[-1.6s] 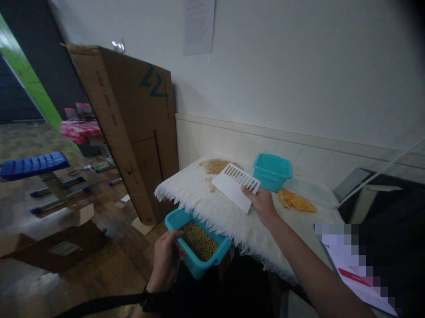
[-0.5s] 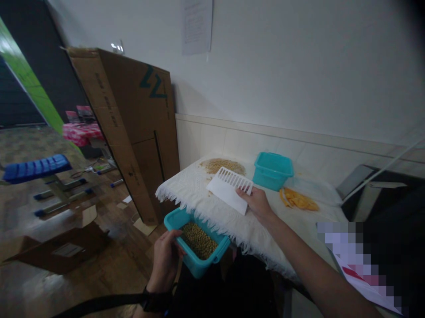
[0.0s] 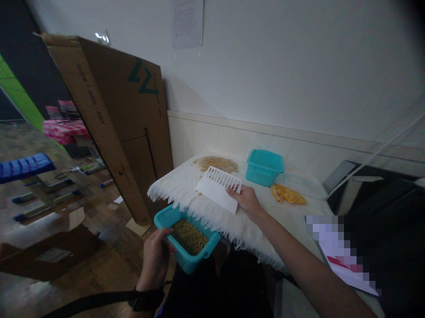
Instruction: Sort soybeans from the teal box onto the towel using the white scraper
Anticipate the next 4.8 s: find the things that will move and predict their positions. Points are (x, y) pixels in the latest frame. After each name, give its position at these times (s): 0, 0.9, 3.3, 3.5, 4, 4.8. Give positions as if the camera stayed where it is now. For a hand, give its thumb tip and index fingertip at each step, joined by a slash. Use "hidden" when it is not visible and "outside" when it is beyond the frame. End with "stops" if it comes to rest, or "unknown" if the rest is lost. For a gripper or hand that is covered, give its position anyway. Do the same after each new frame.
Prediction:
teal plastic box with soybeans: (187, 239) (177, 231) hidden (181, 233) stops
white slotted scraper: (219, 188) (199, 200) (225, 179) (224, 181) (223, 183) (219, 188)
left hand: (173, 228)/(171, 237) (162, 224)/(160, 234) unknown
right hand: (225, 189)/(226, 190) (208, 204)/(204, 202) (233, 185)/(234, 188) (232, 186)/(233, 190) (231, 188)/(231, 191) (228, 190)/(228, 192)

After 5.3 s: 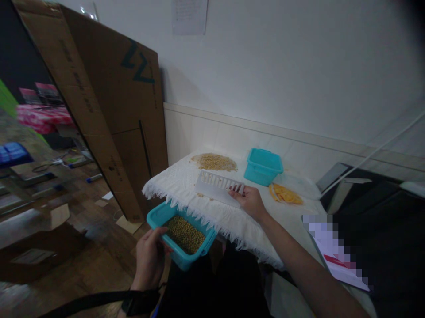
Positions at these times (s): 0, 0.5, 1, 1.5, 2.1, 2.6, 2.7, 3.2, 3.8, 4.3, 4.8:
teal plastic box with soybeans: (183, 236) (182, 235) (182, 235) (183, 235) (182, 235) (182, 234) (182, 234) (182, 234) (176, 231) (176, 231) (173, 229)
white slotted scraper: (220, 188) (222, 188) (238, 200) (232, 198) (227, 197) (226, 198) (227, 199) (226, 196) (210, 184) (207, 183) (202, 182)
left hand: (168, 227)/(166, 237) (169, 226)/(167, 236) (168, 227)/(167, 236) (170, 227)/(166, 238) (168, 227)/(167, 236) (168, 227)/(167, 236) (169, 227)/(167, 236) (169, 227)/(167, 235) (163, 225)/(159, 234) stops
right hand: (228, 190)/(227, 192) (231, 189)/(232, 193) (247, 200)/(248, 207) (241, 203)/(241, 208) (237, 203)/(236, 208) (235, 205)/(234, 209) (236, 206)/(234, 211) (235, 201)/(234, 207) (215, 188)/(216, 198) (211, 187)/(212, 196) (208, 188)/(208, 196)

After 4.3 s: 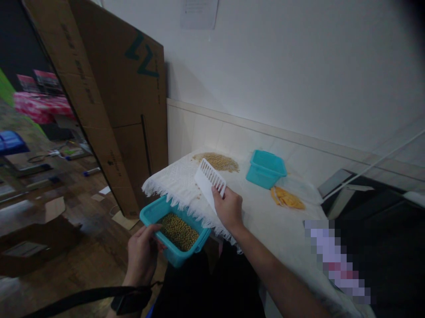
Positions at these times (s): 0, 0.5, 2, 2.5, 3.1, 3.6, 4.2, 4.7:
white slotted scraper: (210, 183) (205, 181) (231, 171) (222, 167) (214, 168) (207, 169) (202, 171) (211, 175)
right hand: (214, 187)/(214, 196) (211, 188)/(211, 196) (238, 173)/(238, 176) (227, 168)/(228, 171) unknown

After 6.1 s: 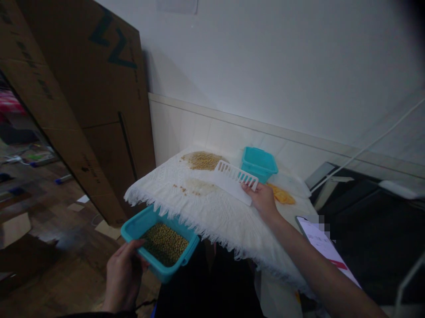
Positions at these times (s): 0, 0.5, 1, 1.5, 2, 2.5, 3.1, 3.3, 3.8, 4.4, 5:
white slotted scraper: (234, 182) (226, 188) (217, 189) (228, 176) (215, 180) (213, 184) (212, 188) (209, 190) (207, 192) (209, 190) (221, 189)
right hand: (241, 184)/(241, 187) (234, 192)/(233, 195) (225, 194)/(224, 197) (234, 177)/(236, 183) (222, 182)/(223, 187) (221, 187)/(221, 191) (220, 192)/(219, 194) (219, 193)/(217, 195) (217, 195)/(216, 197) (218, 192)/(217, 194) (229, 193)/(229, 197)

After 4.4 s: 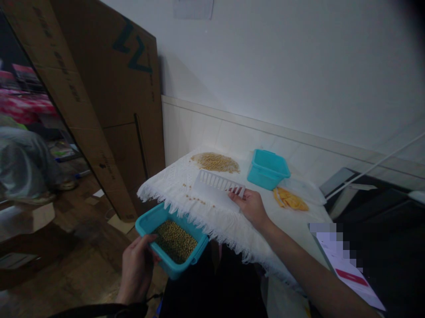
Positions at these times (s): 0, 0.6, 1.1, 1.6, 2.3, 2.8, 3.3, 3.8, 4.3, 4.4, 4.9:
teal plastic box with soybeans: (172, 240) (172, 240) (175, 242) (175, 241) (174, 241) (172, 240) (169, 240) (168, 240) (162, 235) (161, 235) (165, 237)
white slotted scraper: (218, 190) (230, 190) (232, 210) (224, 209) (220, 200) (209, 190) (204, 197) (211, 185) (201, 184) (200, 184) (188, 207)
left hand: (157, 234)/(154, 246) (158, 234)/(154, 246) (161, 235)/(156, 247) (161, 235)/(156, 248) (159, 235)/(156, 246) (156, 235)/(153, 246) (154, 235)/(150, 246) (153, 235)/(149, 247) (146, 231)/(142, 241) stops
right hand: (227, 192)/(226, 195) (238, 194)/(238, 198) (239, 219)/(238, 228) (230, 216)/(230, 227) (227, 210)/(225, 219) (219, 197)/(217, 202) (214, 202)/(213, 206) (217, 193)/(216, 199) (207, 190)/(209, 201) (206, 190)/(207, 199) (199, 209)/(194, 210)

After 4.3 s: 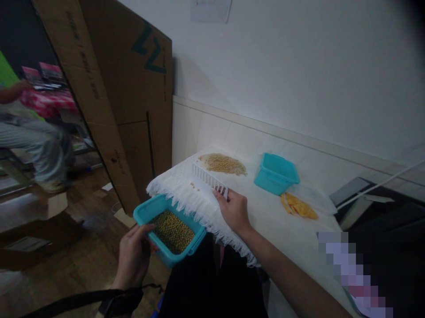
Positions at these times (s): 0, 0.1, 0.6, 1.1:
teal plastic box with soybeans: (170, 231) (169, 230) (173, 233) (178, 239)
white slotted scraper: (209, 184) (208, 184) (196, 205) (229, 185)
right hand: (216, 190)/(217, 201) (215, 190)/(215, 199) (208, 208)/(202, 208) (237, 184)/(237, 181)

